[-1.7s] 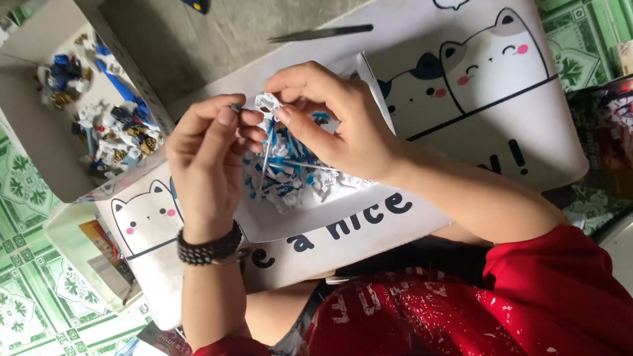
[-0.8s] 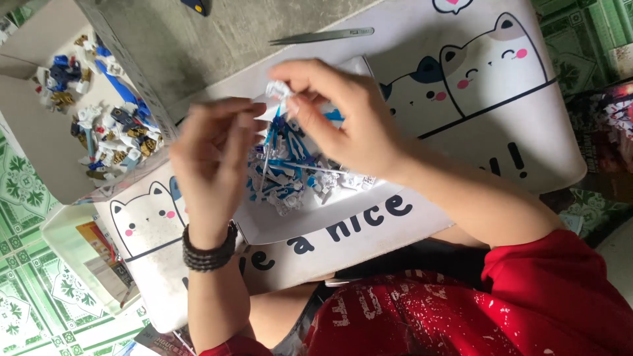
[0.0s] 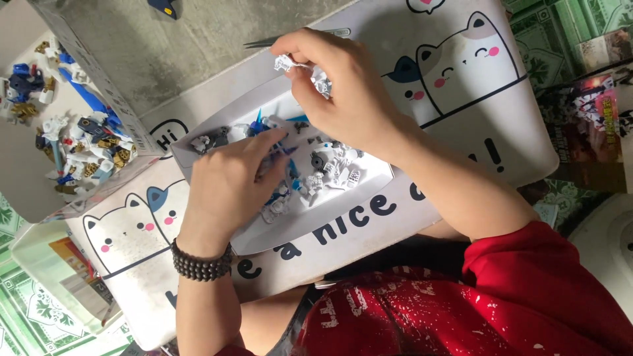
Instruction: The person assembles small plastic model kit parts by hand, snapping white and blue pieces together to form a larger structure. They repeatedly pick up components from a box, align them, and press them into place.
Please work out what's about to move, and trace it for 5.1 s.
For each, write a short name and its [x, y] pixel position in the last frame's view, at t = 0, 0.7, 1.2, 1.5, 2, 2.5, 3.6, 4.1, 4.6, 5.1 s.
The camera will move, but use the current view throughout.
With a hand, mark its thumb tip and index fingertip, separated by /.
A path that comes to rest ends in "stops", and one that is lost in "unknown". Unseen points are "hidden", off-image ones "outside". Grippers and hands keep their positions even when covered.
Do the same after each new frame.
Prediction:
white plastic model part: [285, 63] [276, 74] [273, 80] [277, 78] [279, 81] [272, 90] [253, 103] [251, 107] [241, 125] hidden
left hand: [280, 161]/[280, 128] [284, 151]/[301, 124] [292, 150]/[293, 138] [295, 171]/[298, 156] [294, 167]/[300, 152] [295, 168]/[301, 157] [224, 113]/[234, 101] [218, 111]/[238, 104] [229, 115]/[245, 109] [246, 120]/[263, 136]
right hand: [298, 75]/[278, 56] [287, 90]/[265, 69] [288, 95]/[263, 76] [290, 90]/[267, 74] [288, 90]/[271, 75] [287, 96]/[263, 84] [267, 109]/[245, 94] [261, 108]/[236, 100] [251, 120]/[225, 120] [253, 125]/[243, 128]

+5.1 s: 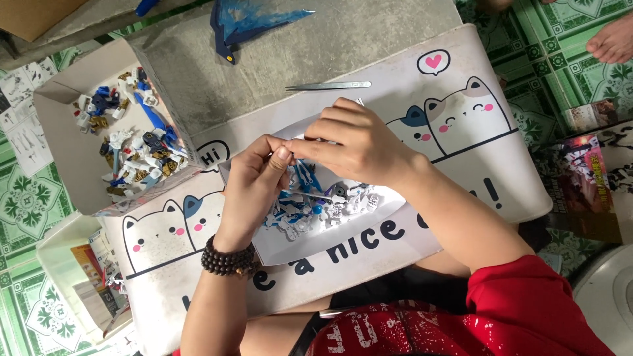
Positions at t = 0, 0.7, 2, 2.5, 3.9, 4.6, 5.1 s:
left hand: [287, 144]/[298, 159] [289, 149]/[296, 150] [286, 145]/[296, 155] [279, 140]/[290, 151] [284, 143]/[297, 156] [283, 145]/[295, 163] [295, 156]/[297, 160]
right hand: [295, 147]/[287, 147] [297, 146]/[290, 147] [299, 143]/[285, 131] [301, 143]/[281, 127] [295, 146]/[283, 138] [295, 146]/[284, 145] [300, 148]/[290, 143]

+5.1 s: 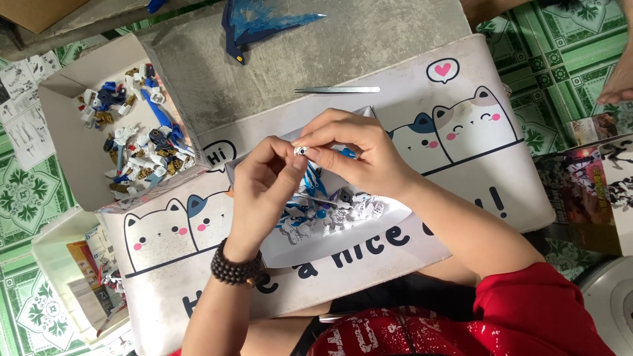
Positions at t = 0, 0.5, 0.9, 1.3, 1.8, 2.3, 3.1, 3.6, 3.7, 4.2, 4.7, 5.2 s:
left hand: [303, 159]/[305, 164] [307, 155]/[300, 146] [298, 159]/[288, 153] [303, 164]/[295, 155] [299, 157]/[296, 153] [299, 153]/[294, 151] [291, 158]/[280, 151] [291, 162]/[286, 152] [291, 161]/[286, 153] [293, 162]/[286, 148] [294, 154]/[295, 150] [287, 152]/[289, 139]

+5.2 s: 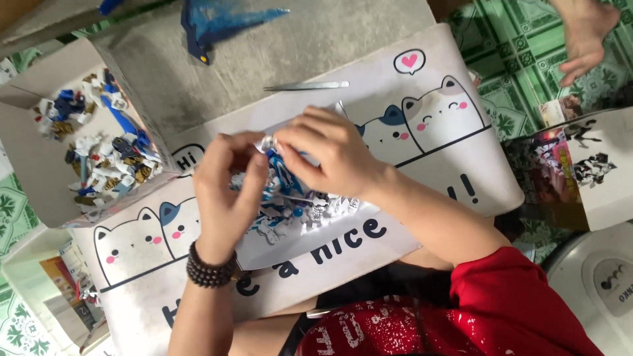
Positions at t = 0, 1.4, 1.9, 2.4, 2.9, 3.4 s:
white plastic model part: [268, 144] [283, 113] [284, 118] [289, 100] stops
left hand: [262, 152]/[263, 137] [251, 153]/[243, 125] [267, 163]/[262, 141] [289, 182]/[292, 171] [305, 218]/[328, 206] [287, 274]/[280, 238]
right hand: [282, 140]/[269, 145] [291, 123]/[280, 109] [293, 122]/[292, 118] [297, 113]/[301, 104] [297, 112]/[293, 101] [298, 110]/[290, 103]

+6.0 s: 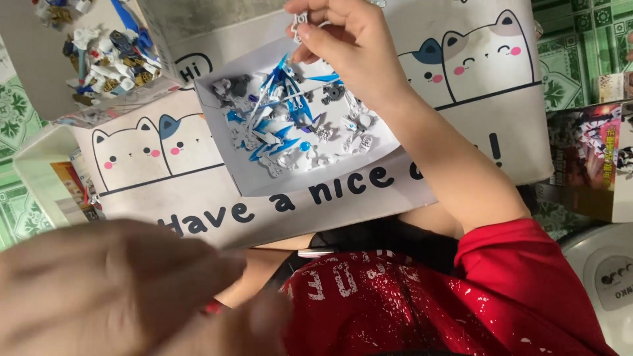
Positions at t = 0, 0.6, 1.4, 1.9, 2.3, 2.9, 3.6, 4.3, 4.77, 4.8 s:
white plastic model part: [299, 27] [307, 15] [295, 30] [301, 36] outside outside [309, 21] [302, 38] [291, 55] [290, 54]
left hand: [198, 288]/[207, 228] [279, 157]/[276, 155] [287, 59]/[280, 56] [288, 101]/[293, 89] [293, 116]/[311, 106] [267, 88]/[280, 88] [271, 106]/[279, 98] [282, 86]/[283, 75] [276, 64]/[266, 60] [276, 66]/[266, 60]
right hand: [304, 35]/[290, 10] [309, 36]/outside [296, 56]/[289, 12] [306, 38]/[320, 23] outside outside [316, 28]/[321, 14] [308, 42]/[309, 28] [300, 58]/[307, 42] [300, 59]/[307, 43]

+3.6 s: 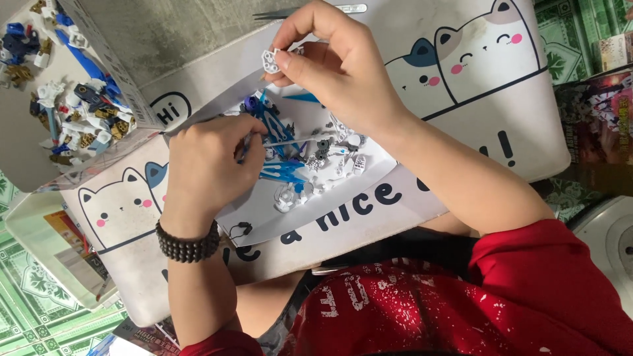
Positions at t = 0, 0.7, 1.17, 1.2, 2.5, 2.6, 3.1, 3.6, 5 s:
white plastic model part: [271, 61] [268, 78] [260, 97] [259, 97] [266, 93] [265, 92] [272, 93] [274, 87] [261, 106]
left hand: [252, 143]/[259, 133] [259, 124]/[257, 114] [247, 107]/[236, 104] [248, 108]/[237, 105] [244, 106]/[239, 103] [248, 107]/[240, 103] [255, 107]/[242, 100] [253, 105]/[248, 97] [243, 102]/[241, 102]
right hand: [280, 65]/[282, 53] [275, 80]/[273, 68] [269, 101]/[272, 86] [269, 101]/[273, 86] [268, 106]/[254, 93] [266, 108]/[252, 93] [269, 110]/[260, 90] [270, 103]/[265, 85] [271, 129]/[264, 89]

